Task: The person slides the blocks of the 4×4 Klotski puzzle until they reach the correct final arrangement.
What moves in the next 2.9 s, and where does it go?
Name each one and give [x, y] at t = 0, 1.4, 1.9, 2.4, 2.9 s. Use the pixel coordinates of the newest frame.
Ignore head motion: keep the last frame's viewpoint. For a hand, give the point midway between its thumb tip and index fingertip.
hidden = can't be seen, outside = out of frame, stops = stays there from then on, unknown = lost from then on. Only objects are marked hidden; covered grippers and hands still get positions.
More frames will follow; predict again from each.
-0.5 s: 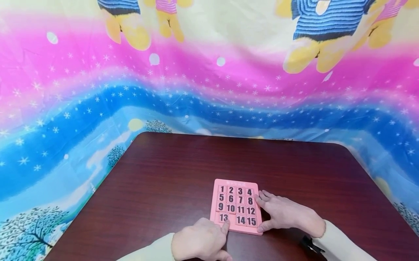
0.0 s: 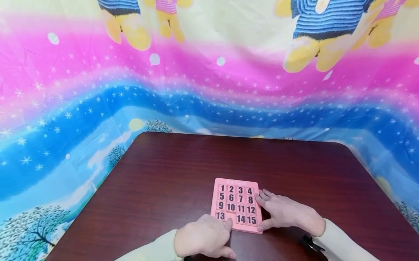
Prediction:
pink number 14 tile: [241, 219] [232, 218] stops
left hand: [236, 241] [241, 238] [245, 239] [257, 239] unknown

